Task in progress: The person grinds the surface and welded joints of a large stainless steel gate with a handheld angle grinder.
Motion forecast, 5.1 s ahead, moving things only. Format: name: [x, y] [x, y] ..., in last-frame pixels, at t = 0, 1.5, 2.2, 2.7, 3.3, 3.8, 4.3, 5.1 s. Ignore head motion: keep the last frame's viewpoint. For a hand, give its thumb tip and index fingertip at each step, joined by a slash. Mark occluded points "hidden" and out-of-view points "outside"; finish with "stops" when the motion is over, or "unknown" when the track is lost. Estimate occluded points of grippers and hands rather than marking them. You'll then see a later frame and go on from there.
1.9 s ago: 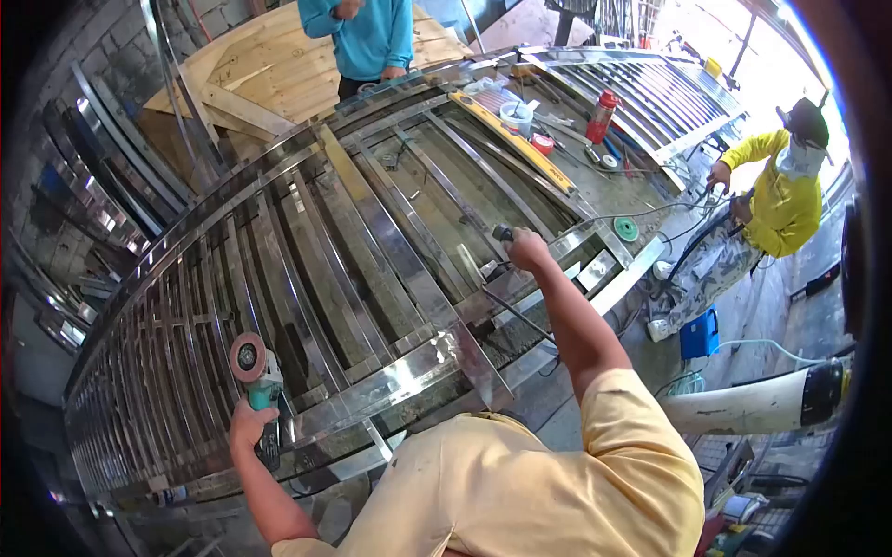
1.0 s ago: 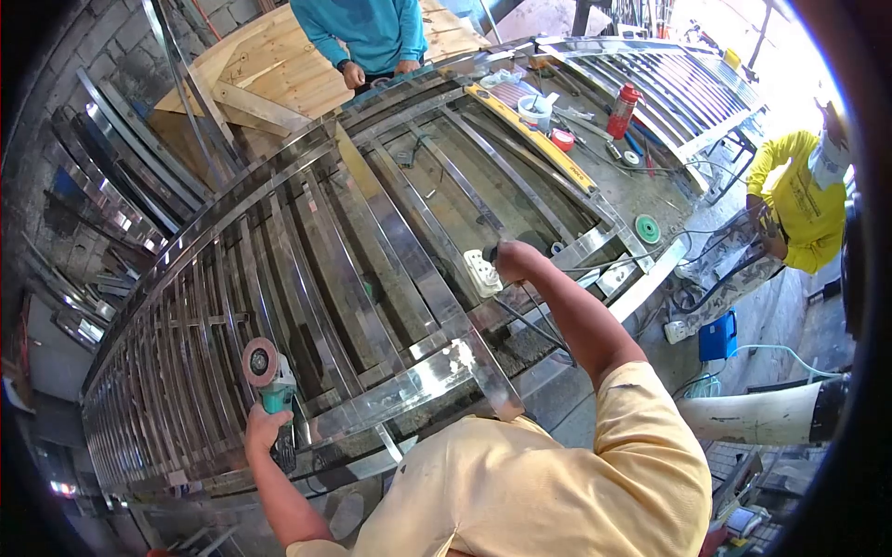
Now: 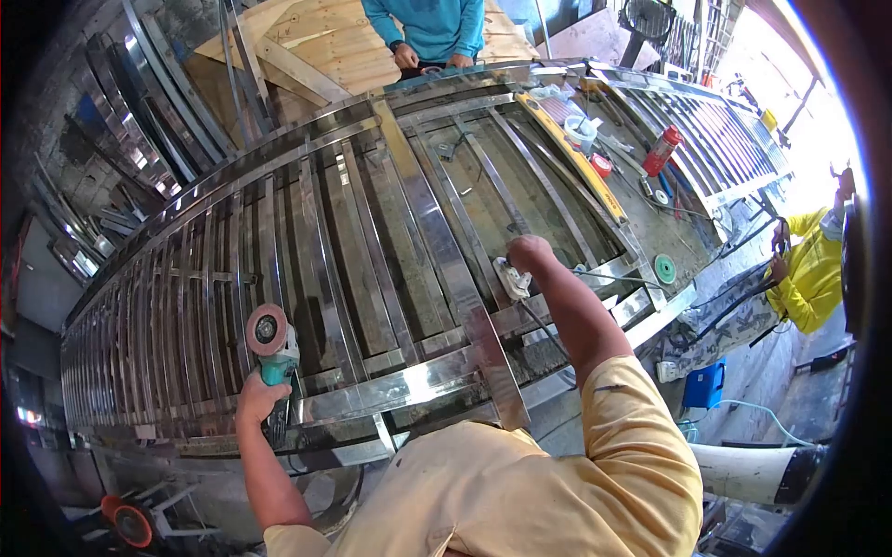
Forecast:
green angle grinder: [277, 366] [279, 363] [280, 365] [368, 434] [399, 496] [441, 514] [391, 538] [317, 536]
reddish flap disc: [266, 329] [269, 325] [272, 322] [395, 393] [398, 426] [503, 501] [428, 510] [348, 542]
black power plug with cord: [510, 262] [508, 259] [531, 283] stops
metal grinder lock nut: [266, 329] [269, 325] [271, 322] [395, 393] [396, 426] hidden hidden hidden
left hand: [285, 389]/[273, 375] [286, 386]/[275, 373] [290, 385]/[283, 372] [378, 463]/[361, 415] [382, 483]/[420, 436] [433, 497]/[454, 454] [397, 524]/[435, 487] [349, 480]/[353, 469]
right hand: [513, 260]/[514, 257] [517, 262]/[515, 244] [512, 370]/[514, 358] [367, 478]/[371, 436] [402, 527]/[418, 496] [489, 550]/[502, 510] [432, 538]/[404, 522] [351, 541]/[325, 532]

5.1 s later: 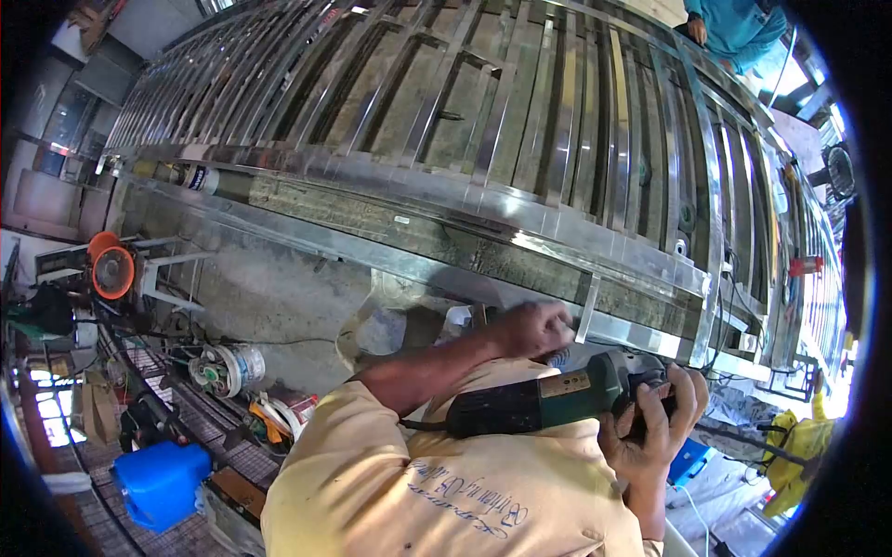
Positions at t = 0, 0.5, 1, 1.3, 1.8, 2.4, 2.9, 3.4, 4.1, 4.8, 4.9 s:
green angle grinder: [564, 395] [581, 402] [604, 391] [598, 390] [609, 389] [635, 388] [594, 391] [609, 388] [598, 374] [610, 375] [610, 371]
reddish flap disc: [655, 407] [674, 423] [680, 416] [683, 414] [684, 413] [704, 370] hidden hidden [696, 373] [689, 371] [687, 365]
left hand: [568, 333]/[564, 323] [443, 254]/[436, 247] [557, 290]/[554, 292] [662, 309]/[664, 309] [661, 320]/[661, 317] [658, 333]/[660, 336] [628, 372]/[637, 342] [646, 374]/[651, 357] [637, 361]/[641, 348] [652, 356]/[656, 334] [653, 353]/[657, 332]
right hand: [615, 412]/[645, 387] [633, 424]/[653, 408] [643, 420]/[670, 405] [631, 423]/[662, 418] [634, 419]/[667, 409] [654, 416]/[688, 400] [640, 415]/[662, 378] [658, 370]/[690, 340] [687, 411]/[713, 389] [672, 391]/[691, 376] [676, 381]/[695, 370]

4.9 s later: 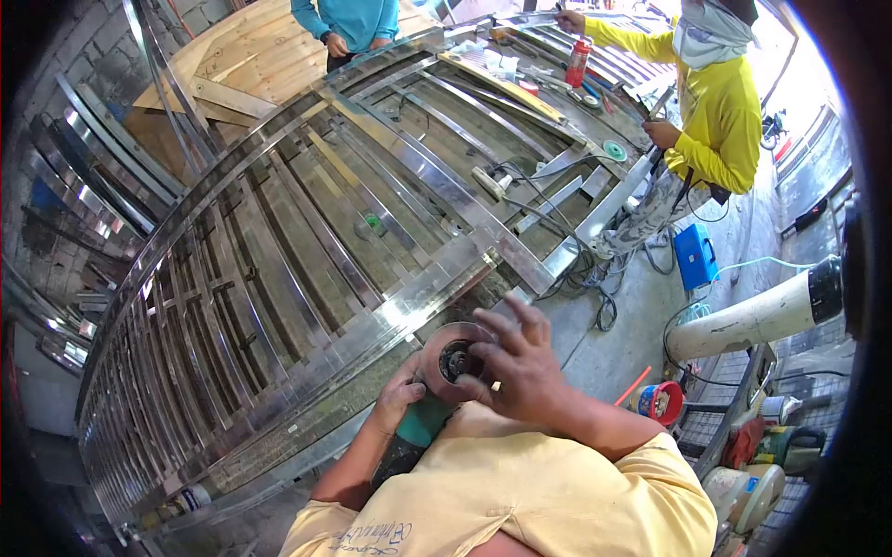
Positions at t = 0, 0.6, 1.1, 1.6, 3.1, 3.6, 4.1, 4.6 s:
green angle grinder: [420, 422] [422, 420] [476, 371] [509, 347] [547, 435] [517, 539] outside [527, 484]
reddish flap disc: [459, 362] [459, 359] [529, 268] [557, 220] hidden hidden hidden [594, 179]
metal grinder lock nut: [459, 362] [448, 359] [499, 288] [536, 240] hidden hidden hidden hidden
left hand: [423, 387]/[444, 347] [419, 385]/[440, 355] [459, 329]/[467, 309] [486, 318]/[485, 299] [520, 425]/[500, 384] [485, 545]/[475, 513] outside/[459, 522] [513, 490]/[543, 449]
right hand: [464, 380]/[473, 354] [451, 397]/[450, 367] [510, 326]/[509, 293] [551, 271]/[540, 239] [559, 166]/[549, 157] [486, 397]/[488, 390] [504, 464]/[496, 450] [612, 388]/[612, 371]

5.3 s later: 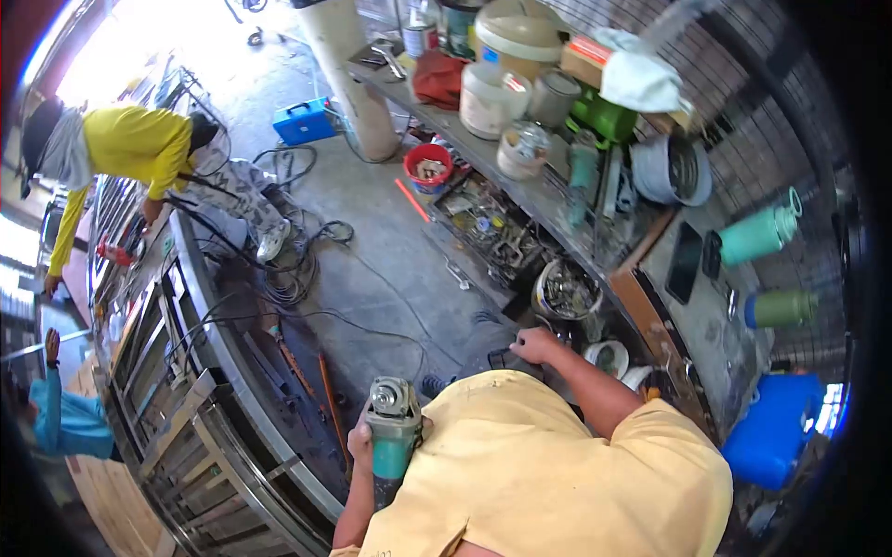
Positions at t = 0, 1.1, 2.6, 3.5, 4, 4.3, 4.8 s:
green angle grinder: [392, 443] [500, 458] [484, 484] [601, 498] [666, 497] [670, 494] [671, 492]
left hand: [364, 427]/[394, 394] [487, 444]/[501, 405] [483, 475]/[501, 437] [619, 490]/[619, 472] [679, 488]/[665, 478] [682, 477]/[667, 468] [684, 470]/[669, 461]
right hand: [511, 348]/[520, 345] [562, 421]/[565, 420] [591, 443]/[593, 446] [613, 492]/[607, 497] [639, 494]/[631, 498] [678, 475]/[672, 481] [680, 472]/[678, 476]

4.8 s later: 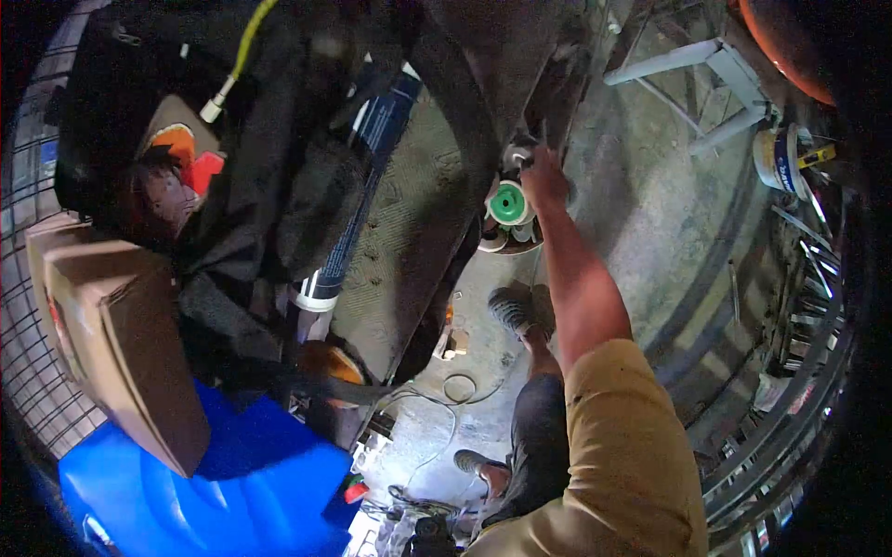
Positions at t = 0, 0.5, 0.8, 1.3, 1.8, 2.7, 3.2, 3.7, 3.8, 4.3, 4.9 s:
green angle grinder: [432, 538] outside outside outside outside outside outside outside outside outside outside
worn brown flap disc: [520, 157] [444, 497] outside outside outside outside outside outside stops
left hand: [401, 507]/[407, 488] [391, 543]/[393, 514] outside outside outside outside outside outside outside outside outside
right hand: [522, 163]/[536, 148] [457, 504]/[437, 491] outside outside outside outside outside outside outside outside outside

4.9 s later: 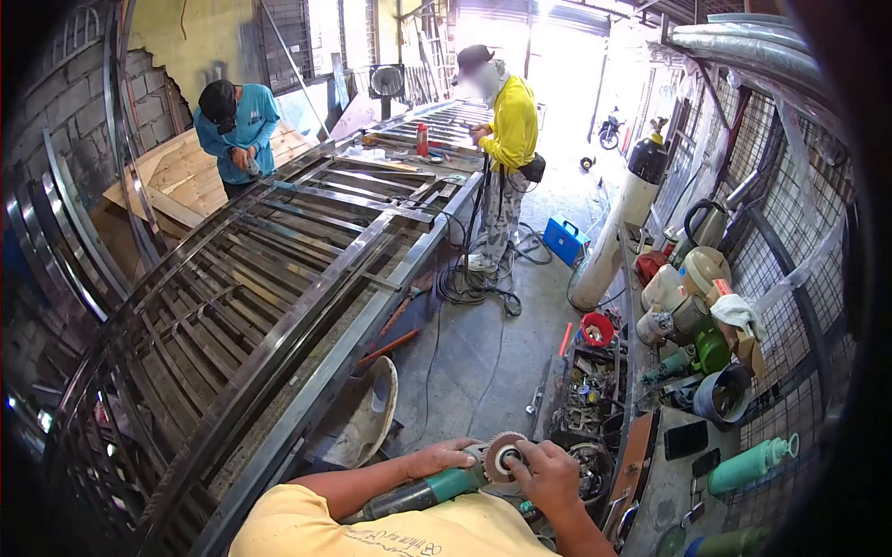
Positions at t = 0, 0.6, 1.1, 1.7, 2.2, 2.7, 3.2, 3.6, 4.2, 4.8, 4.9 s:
green angle grinder: [443, 485] [441, 484] [443, 482] [449, 488] [459, 489] [482, 447] [517, 313] [500, 248] [484, 202] [477, 176] [472, 179]
worn brown flap disc: [507, 457] [503, 455] [508, 456] [516, 463] [524, 466] [530, 396] [546, 272] [514, 217] [491, 175] [468, 152] [461, 158]
metal grinder lock nut: [509, 458] [506, 456] [509, 459] [516, 464] hidden hidden hidden hidden [494, 174] [467, 151] [458, 159]
left hand: [474, 459]/[486, 449] [472, 456]/[484, 447] [477, 458]/[489, 446] [483, 464]/[492, 453] [492, 464]/[499, 454] [505, 417]/[494, 400] [522, 287]/[501, 258] [472, 197]/[477, 198] [398, 253]/[389, 255] [489, 200]/[482, 198] [483, 202]/[480, 201]
right hand: [513, 466]/[518, 454] [506, 472]/[518, 458] [504, 474]/[529, 440] [511, 486]/[535, 441] [508, 474]/[520, 439] [522, 384]/[529, 377] [546, 307]/[521, 305] [510, 236]/[482, 251] [497, 184]/[469, 197] [480, 156]/[469, 166] [473, 160]/[466, 169]

